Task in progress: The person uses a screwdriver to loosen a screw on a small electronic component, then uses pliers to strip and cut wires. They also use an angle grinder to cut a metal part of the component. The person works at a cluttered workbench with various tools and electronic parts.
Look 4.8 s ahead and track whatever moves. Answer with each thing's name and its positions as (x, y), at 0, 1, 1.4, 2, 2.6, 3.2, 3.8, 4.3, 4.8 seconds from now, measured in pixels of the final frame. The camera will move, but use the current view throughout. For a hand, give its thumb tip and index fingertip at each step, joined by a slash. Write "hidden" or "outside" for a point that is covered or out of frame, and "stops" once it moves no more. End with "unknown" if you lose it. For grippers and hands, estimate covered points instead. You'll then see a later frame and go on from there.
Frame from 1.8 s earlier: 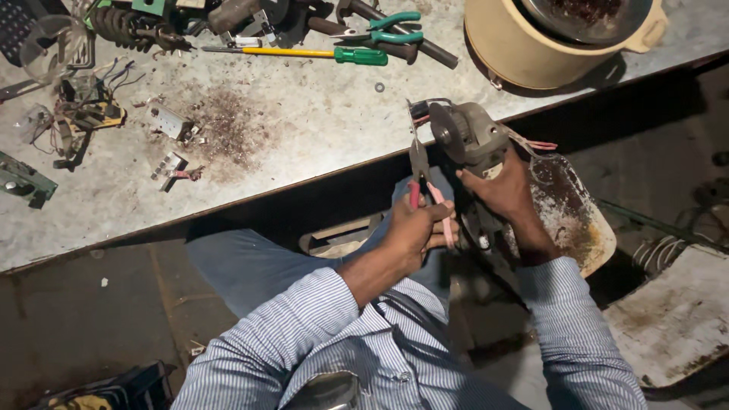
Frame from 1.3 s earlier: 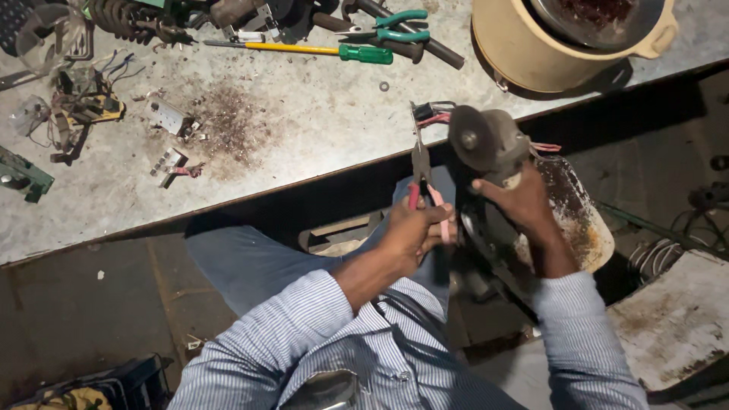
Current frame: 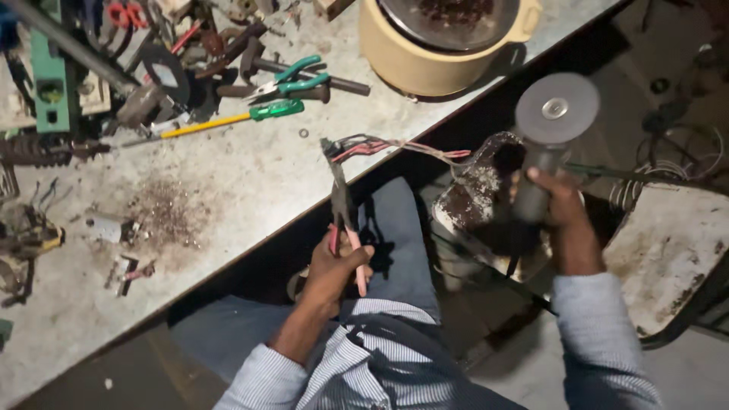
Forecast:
pliers with red-pink handles: (344, 222) (336, 220) (335, 223) (332, 231) (337, 226) (323, 219) (306, 235) (295, 239) (277, 248)
narrow circuit board with wires: (335, 169) (327, 162) (329, 168) (331, 171) (337, 169) (327, 156) (302, 166) (284, 175) (256, 175)
left hand: (370, 251)/(356, 241) (359, 252)/(348, 241) (356, 259)/(346, 246) (357, 263)/(346, 247) (360, 260)/(349, 246) (339, 259)/(330, 239) (331, 276)/(318, 256) (320, 281)/(306, 261) (305, 282)/(294, 261)

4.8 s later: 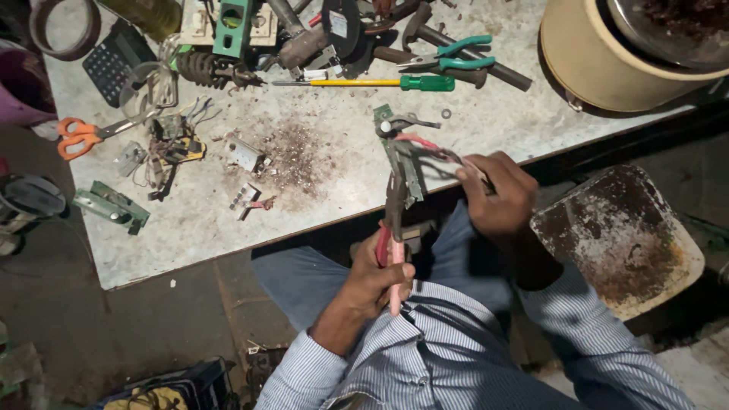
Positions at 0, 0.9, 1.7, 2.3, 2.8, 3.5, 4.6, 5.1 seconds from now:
pliers with red-pink handles: (393, 228) (389, 223) (400, 227) (396, 227) (370, 241) (366, 239) (344, 230) (355, 228)
narrow circuit board with wires: (400, 154) (400, 166) (382, 170) (385, 162) (380, 177) (383, 187) (443, 185) (454, 195)
left hand: (412, 270)/(403, 245) (416, 249)/(392, 240) (428, 270)/(426, 256) (428, 268)/(409, 236) (380, 266)/(373, 251) (370, 283)/(364, 250) (330, 275)/(342, 230) (330, 270)/(338, 245)
right hand: (464, 166)/(467, 157) (481, 163)/(474, 153) (472, 156)/(467, 146) (466, 131)/(480, 130) (430, 180)/(415, 128) (426, 171)/(417, 163) (442, 162)/(430, 156) (448, 168)/(437, 166)

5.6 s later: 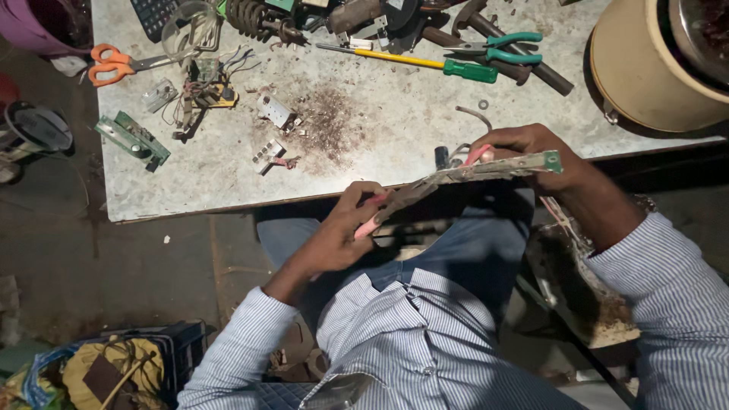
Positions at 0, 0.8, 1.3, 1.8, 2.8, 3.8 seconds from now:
pliers with red-pink handles: (392, 205) (404, 199) (404, 206) (401, 211) (394, 178) (412, 147)
narrow circuit board with wires: (499, 170) (476, 160) (499, 183) (482, 251) (465, 184) (470, 184)
left hand: (365, 237)/(392, 203) (398, 233)/(410, 212) (381, 225)/(384, 211) (364, 193)/(376, 179) (369, 171)/(372, 156) (393, 136)/(396, 123)
right hand: (482, 158)/(470, 160) (506, 168)/(488, 158) (506, 191)/(488, 168) (501, 215)/(486, 198) (458, 152)/(445, 126) (514, 220)/(523, 213)

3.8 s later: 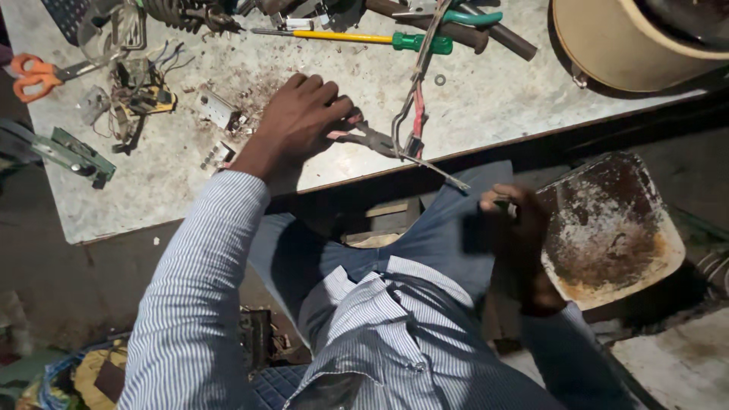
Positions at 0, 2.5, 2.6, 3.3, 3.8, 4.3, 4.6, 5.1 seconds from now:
pliers with red-pink handles: (367, 137) (402, 102) (401, 102) (401, 103) (401, 102) (398, 110) (397, 111) (415, 107)
angle grinder: hidden hidden outside (645, 239) (647, 231) (636, 264) (630, 270) (603, 232)
narrow circuit board with wires: (434, 170) (462, 155) (462, 154) (464, 153) (461, 154) (457, 164) (457, 166) (470, 167)
left hand: (344, 128)/(345, 112) (380, 94)/(389, 69) (382, 95)/(389, 71) (384, 99)/(392, 74) (379, 98)/(391, 72) (376, 102)/(390, 71) (376, 102)/(387, 72) (387, 93)/(401, 68)

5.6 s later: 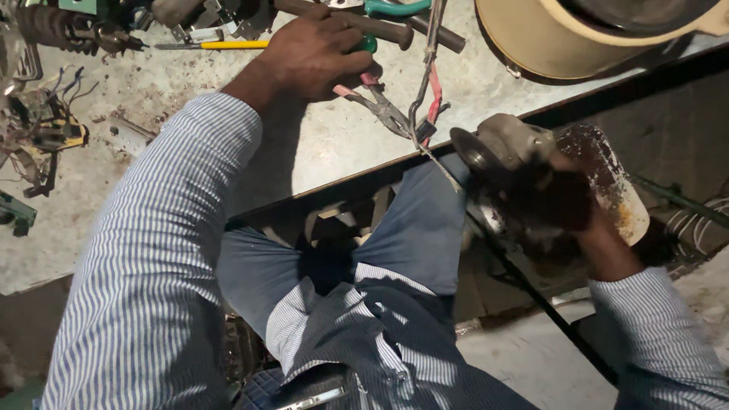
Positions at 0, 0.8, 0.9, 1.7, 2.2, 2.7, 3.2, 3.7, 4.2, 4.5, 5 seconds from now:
angle grinder: (513, 157) (486, 148) (485, 148) (484, 151) (484, 153) (488, 152) (487, 157) (481, 160) (476, 156) (482, 155) (491, 151)
right hand: (506, 215)/(503, 143) (493, 182)/(489, 127) (491, 181)/(489, 127) (493, 182)/(491, 136) (487, 186)/(492, 139) (488, 187)/(496, 142) (491, 189)/(487, 151) (488, 183)/(473, 141) (481, 182)/(467, 141) (485, 186)/(479, 154) (520, 154)/(502, 141)

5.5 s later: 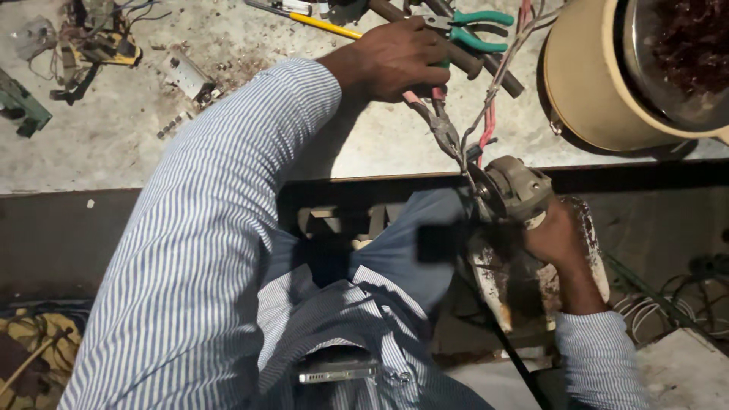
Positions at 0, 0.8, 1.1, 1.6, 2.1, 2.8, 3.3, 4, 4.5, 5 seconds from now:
pliers with red-pink handles: (439, 120) (443, 124) (447, 127) (445, 127) (445, 126) (439, 129) (442, 131) (442, 135) (442, 139) (430, 146)
angle grinder: (516, 192) (525, 203) (532, 209) (524, 207) (514, 201) (513, 201) (520, 209) (577, 261) (593, 277) (592, 289)
narrow circuit board with wires: (473, 188) (479, 194) (482, 193) (479, 198) (477, 194) (471, 198) (473, 199) (487, 191) (506, 189) (553, 115)
left hand: (426, 90)/(435, 82) (429, 97)/(441, 86) (438, 99)/(445, 88) (428, 99)/(446, 87) (431, 95)/(447, 85) (428, 104)/(438, 92) (438, 102)/(440, 91) (448, 116)/(435, 94) (405, 133)/(424, 104) (402, 180)/(410, 165)
right hand: (503, 224)/(525, 186) (517, 234)/(535, 198) (526, 237)/(537, 199) (545, 215)/(515, 189) (516, 220)/(509, 195) (497, 227)/(516, 199) (507, 234)/(527, 199) (549, 280)/(569, 257) (563, 294)/(571, 275) (562, 304)/(551, 302)

